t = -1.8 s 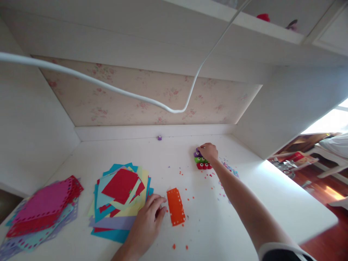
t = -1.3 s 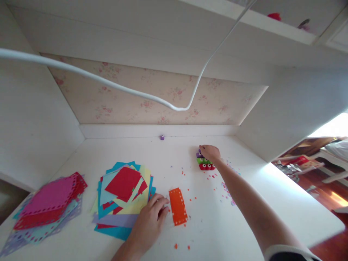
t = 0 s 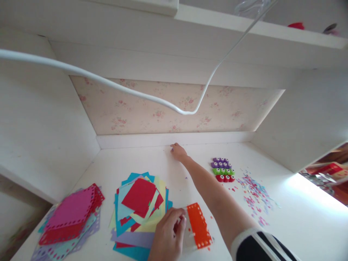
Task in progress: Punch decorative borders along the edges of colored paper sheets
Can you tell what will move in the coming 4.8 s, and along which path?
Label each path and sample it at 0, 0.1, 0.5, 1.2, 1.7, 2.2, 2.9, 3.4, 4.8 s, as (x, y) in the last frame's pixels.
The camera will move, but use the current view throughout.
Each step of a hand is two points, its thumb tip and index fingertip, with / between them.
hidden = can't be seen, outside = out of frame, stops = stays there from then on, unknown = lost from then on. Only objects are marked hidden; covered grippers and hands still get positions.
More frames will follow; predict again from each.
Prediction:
purple craft punch: (172, 150) (173, 153) (186, 195) (195, 223) (196, 223) (197, 220) (200, 224) (202, 227) (210, 232)
orange paper sheet with punched border: (199, 225) (199, 225) (199, 225) (202, 241) (201, 233) (204, 229) (202, 233) (201, 236) (203, 239)
left hand: (185, 217)/(188, 215) (185, 217)/(188, 215) (179, 214)/(180, 205) (184, 223)/(189, 213) (187, 225)/(188, 214) (187, 225)/(187, 214) (188, 228)/(190, 217) (191, 231)/(193, 220) (201, 223)/(196, 222)
right hand: (169, 150)/(170, 147) (171, 153)/(170, 149) (184, 197)/(182, 179) (199, 242)/(193, 203) (201, 234)/(195, 212) (205, 211)/(204, 213) (199, 213)/(198, 212) (198, 214)/(195, 215) (209, 231)/(200, 213)

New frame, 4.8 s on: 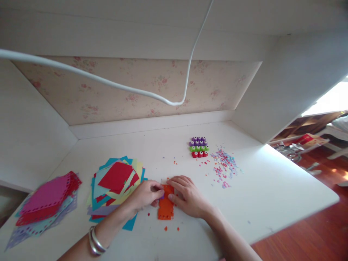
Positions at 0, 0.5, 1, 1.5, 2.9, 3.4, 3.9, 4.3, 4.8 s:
purple craft punch: (162, 196) (162, 193) (162, 193) (158, 195) (151, 186) (155, 192) (211, 166) (201, 154) (190, 135)
orange paper sheet with punched border: (166, 203) (166, 203) (167, 203) (166, 204) (168, 196) (166, 203) (169, 196) (170, 194) (166, 196)
left hand: (166, 191)/(165, 192) (164, 195)/(163, 192) (166, 191)/(163, 193) (159, 201)/(165, 191) (155, 193)/(156, 183) (156, 197)/(157, 187) (174, 207)/(171, 193) (165, 201)/(170, 194) (152, 199)/(162, 192)
right hand: (170, 196)/(165, 184) (171, 193)/(166, 183) (170, 200)/(166, 188) (170, 200)/(166, 185) (171, 185)/(168, 174) (164, 189)/(162, 186) (214, 163)/(212, 163) (204, 152)/(203, 151) (189, 132)/(190, 129)

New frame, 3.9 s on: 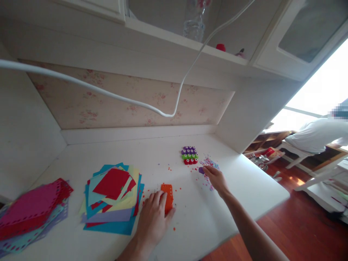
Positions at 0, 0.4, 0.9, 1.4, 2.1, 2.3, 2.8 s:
purple craft punch: (202, 170) (193, 160) (184, 144) (180, 146) (181, 148) stops
orange paper sheet with punched border: (167, 197) (168, 195) (164, 197) (157, 185) (154, 184) (152, 183) (153, 189)
left hand: (172, 207)/(168, 196) (164, 202)/(168, 196) (152, 201)/(160, 194) (150, 195)/(153, 184) (149, 193)/(150, 182) (149, 192)/(147, 180) (147, 191)/(149, 179)
right hand: (204, 168)/(202, 169) (196, 158)/(194, 158) (182, 141)/(182, 139) (181, 143)/(179, 144) (181, 146)/(182, 143) (173, 144)/(174, 146) (160, 185)/(156, 179)

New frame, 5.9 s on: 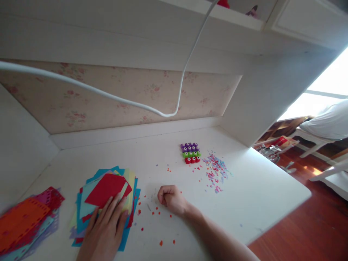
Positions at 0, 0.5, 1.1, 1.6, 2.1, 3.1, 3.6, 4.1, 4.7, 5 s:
cluster of purple, green and red craft punches: (191, 153) (191, 153) (191, 153) (191, 153) (191, 153) (183, 151) (159, 146) (148, 143) stops
red craft punch: (197, 159) (197, 159) (197, 159) (197, 159) (195, 159) (190, 158) (166, 153) (154, 149) stops
left hand: (122, 218)/(126, 203) (115, 220)/(120, 209) (118, 217)/(116, 206) (114, 219)/(111, 218) (140, 203)/(141, 192) (186, 160)/(177, 145) (163, 155)/(155, 141) (151, 153)/(144, 138) (112, 187)/(114, 185) (106, 189)/(106, 185)
right hand: (166, 200)/(161, 203) (159, 188)/(157, 190) (180, 164)/(169, 168) (179, 167)/(171, 171) (186, 161)/(188, 152) (188, 138)/(185, 140) (166, 135)/(163, 138) (153, 133)/(151, 135) (189, 166)/(185, 163) (198, 162)/(196, 153)

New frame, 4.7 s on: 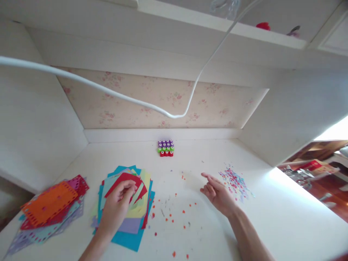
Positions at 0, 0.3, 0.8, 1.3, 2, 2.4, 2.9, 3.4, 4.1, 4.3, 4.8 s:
red square paper sheet: (126, 183) (126, 183) (126, 183) (126, 183) (126, 185) (128, 184) (160, 203) (159, 214) (162, 216) (169, 216) (171, 213)
red craft punch: (171, 154) (171, 154) (171, 154) (171, 154) (171, 154) (171, 154) (171, 154) (170, 153) (178, 182) (179, 181) (179, 186)
left hand: (133, 183)/(134, 182) (127, 185)/(126, 180) (124, 187)/(123, 181) (132, 191)/(127, 181) (130, 188)/(128, 183) (128, 187)/(127, 180) (157, 212)/(160, 197) (165, 227)/(166, 211) (156, 210)/(157, 193) (161, 202)/(165, 194) (165, 196)/(168, 195)
right hand: (207, 176)/(202, 172) (217, 173)/(215, 164) (211, 173)/(206, 165) (205, 176)/(203, 169) (211, 176)/(210, 166) (208, 175)/(206, 167) (184, 174)/(182, 167) (172, 158)/(169, 152) (181, 181)/(180, 176) (183, 183)/(182, 178) (181, 185)/(181, 182)

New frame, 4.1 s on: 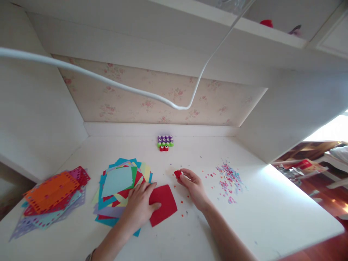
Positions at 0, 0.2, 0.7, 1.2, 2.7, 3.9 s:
red square paper sheet: (163, 204) (169, 204) (172, 202) (169, 203) stops
red craft punch: (178, 175) (179, 174) (179, 178) (177, 181) (176, 181) (175, 184)
left hand: (156, 201)/(157, 185) (161, 193)/(165, 186) (165, 187)/(168, 187) stops
right hand: (181, 174)/(179, 170) (183, 176)/(181, 171) (181, 177)/(181, 175) (177, 181)/(178, 179) (176, 185)/(178, 181) (173, 188)/(176, 185)

